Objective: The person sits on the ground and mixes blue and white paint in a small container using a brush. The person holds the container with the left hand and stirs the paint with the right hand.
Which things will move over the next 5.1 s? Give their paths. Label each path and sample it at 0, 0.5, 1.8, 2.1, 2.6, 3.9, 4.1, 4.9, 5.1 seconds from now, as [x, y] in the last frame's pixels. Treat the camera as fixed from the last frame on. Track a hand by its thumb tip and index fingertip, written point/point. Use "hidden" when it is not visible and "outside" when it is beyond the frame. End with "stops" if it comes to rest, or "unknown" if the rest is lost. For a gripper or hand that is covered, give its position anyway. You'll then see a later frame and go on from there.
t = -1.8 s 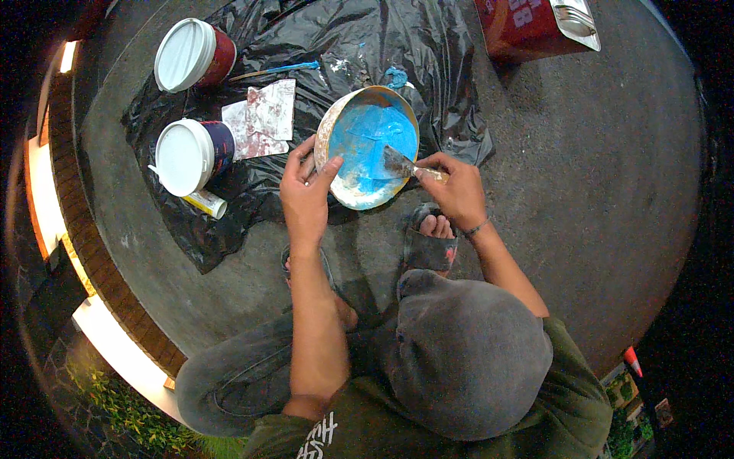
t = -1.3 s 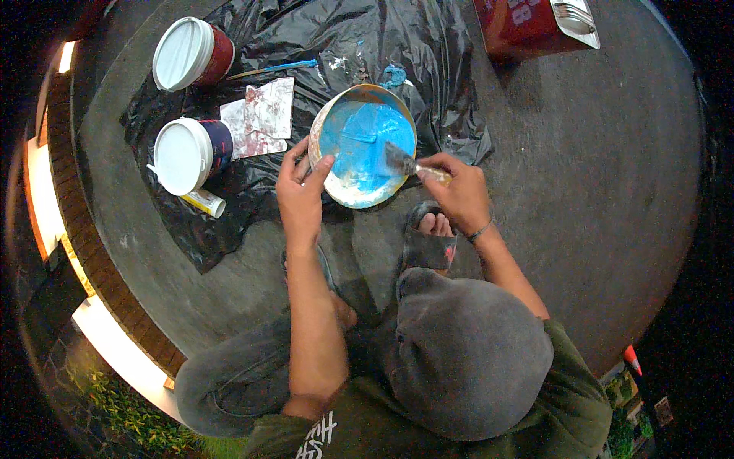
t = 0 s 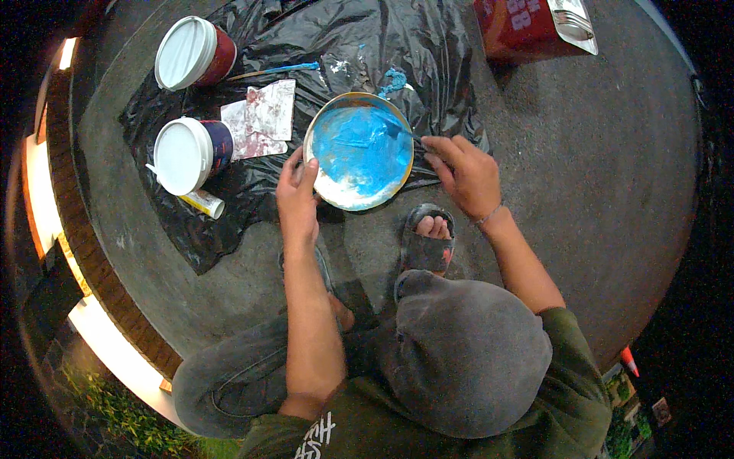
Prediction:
metal putty knife with wooden handle: [416, 138] [414, 180] [421, 171] [421, 171] [421, 171] [425, 164] [423, 163] [417, 179] [415, 178]
right hand: [432, 161]/[428, 143] [422, 202]/[423, 183] [424, 180]/[430, 168] [426, 180]/[431, 168] [425, 180]/[430, 168] [430, 178]/[435, 168] [424, 180]/[430, 170] stops

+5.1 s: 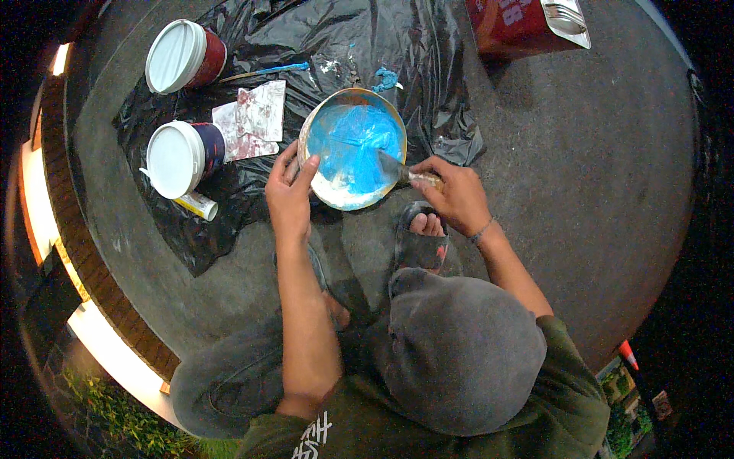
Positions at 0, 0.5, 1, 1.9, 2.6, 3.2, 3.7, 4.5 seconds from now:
right hand: [417, 178]/[420, 162] [417, 185]/[415, 167] [421, 181]/[423, 167] [408, 196]/[414, 179] [420, 181]/[423, 168] [414, 177]/[418, 169] stops

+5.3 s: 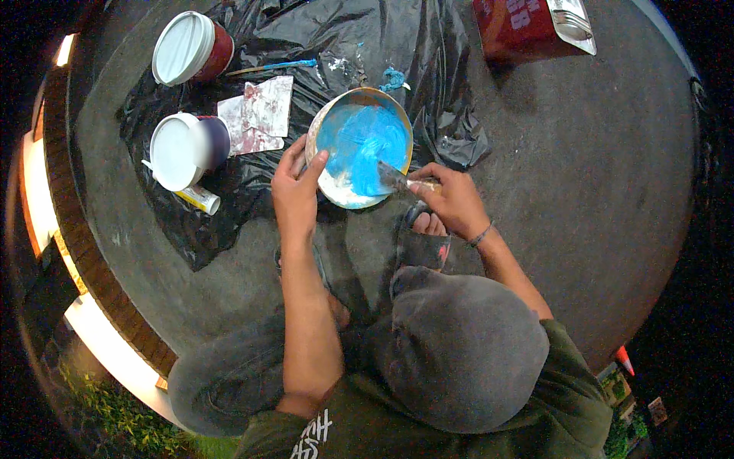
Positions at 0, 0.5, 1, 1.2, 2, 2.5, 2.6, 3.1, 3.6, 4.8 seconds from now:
metal putty knife with wooden handle: [407, 182] [407, 181] [410, 173] [408, 182] [417, 164] [410, 170] [408, 178] [414, 128] [403, 188] [410, 130]
right hand: [415, 183]/[418, 175] [414, 181]/[420, 171] [417, 176]/[421, 168] [416, 181]/[420, 173] [417, 178]/[421, 167] [414, 185]/[418, 172] [414, 183]/[416, 168] [441, 151]/[427, 127] [423, 209]/[414, 184] [426, 156]/[418, 133]

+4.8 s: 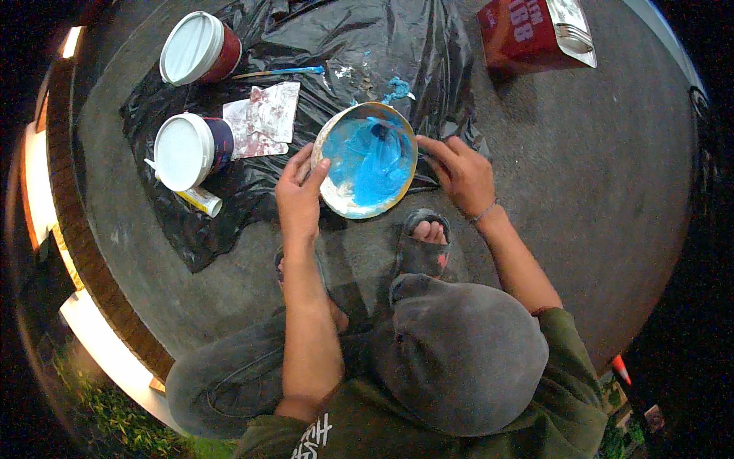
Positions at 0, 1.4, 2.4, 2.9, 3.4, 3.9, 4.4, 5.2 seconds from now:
metal putty knife with wooden handle: [413, 139] [422, 184] [413, 206] [412, 209] [413, 209] [412, 209] [433, 175] [418, 180]
left hand: [326, 161]/[313, 147] [332, 161]/[316, 144] [337, 161]/[319, 143] stops
right hand: [428, 165]/[421, 142] [427, 194]/[429, 187] [422, 206]/[422, 199] [424, 212]/[425, 200] [426, 213]/[427, 202] [423, 215]/[424, 204] [439, 192]/[442, 175] [431, 203]/[431, 181]

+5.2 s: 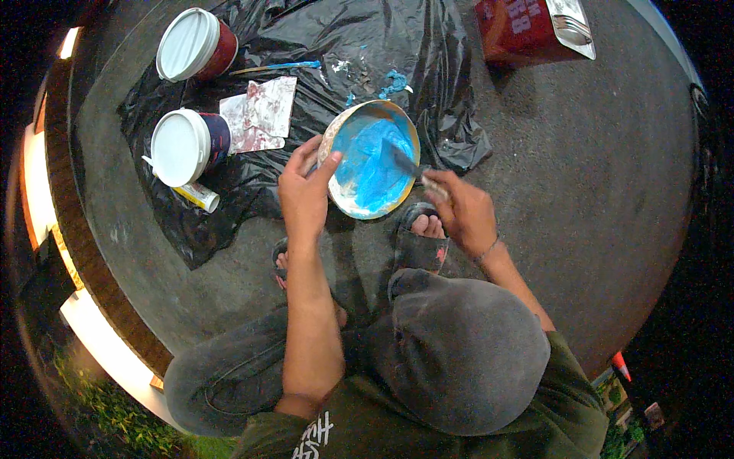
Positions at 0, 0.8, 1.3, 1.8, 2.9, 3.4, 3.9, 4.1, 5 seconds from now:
round tub of blue and white paint: [369, 160] [370, 160] [369, 160] [371, 160] [371, 159] [372, 160] [373, 158] [376, 161] [330, 132]
metal putty knife with wooden handle: [417, 173] [409, 205] [435, 172] [414, 193] [418, 185] [412, 203] [409, 196] [417, 196] [416, 186]
left hand: [338, 153]/[322, 138] [333, 154]/[317, 140] [333, 153]/[318, 140] [337, 153]/[319, 139] [337, 153]/[319, 139] [340, 154]/[322, 138] [346, 154]/[328, 139] [347, 156]/[328, 139] [259, 161]/[281, 145]
right hand: [430, 197]/[430, 174] [420, 225]/[420, 203] [441, 191]/[442, 172] [428, 212]/[426, 189] [428, 204]/[430, 184] [421, 215]/[422, 199] [415, 211]/[417, 196] [423, 208]/[424, 193] [427, 209]/[420, 183]

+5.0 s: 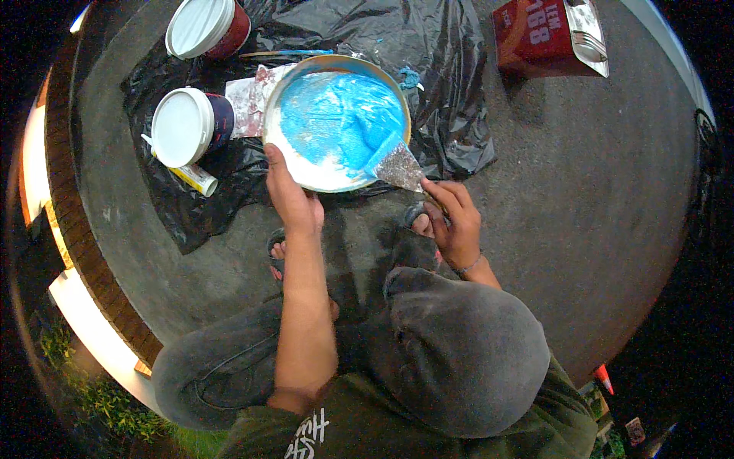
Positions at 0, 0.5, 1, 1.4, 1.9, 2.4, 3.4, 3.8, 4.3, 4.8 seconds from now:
round tub of blue and white paint: [337, 123] [328, 120] [323, 121] [322, 116] [334, 124] [333, 119] [321, 114] [316, 112] [294, 112] [278, 106]
metal putty knife with wooden handle: [421, 185] [444, 168] [427, 186] [450, 169] [414, 156] [443, 155] [432, 168] [417, 168] [418, 132] [462, 139]
left hand: [263, 147]/[285, 133] [252, 146]/[278, 130] [244, 153]/[269, 134] [245, 147]/[269, 129] [260, 141]/[283, 127] [244, 148]/[271, 125] unknown
right hand: [429, 208]/[425, 182] [456, 188]/[449, 167] [444, 191]/[434, 180] [461, 192]/[461, 169] [449, 174]/[432, 155] [460, 164]/[450, 151] [445, 201]/[444, 173] [424, 196]/[421, 172] [432, 163]/[433, 134] [473, 151]/[473, 126]

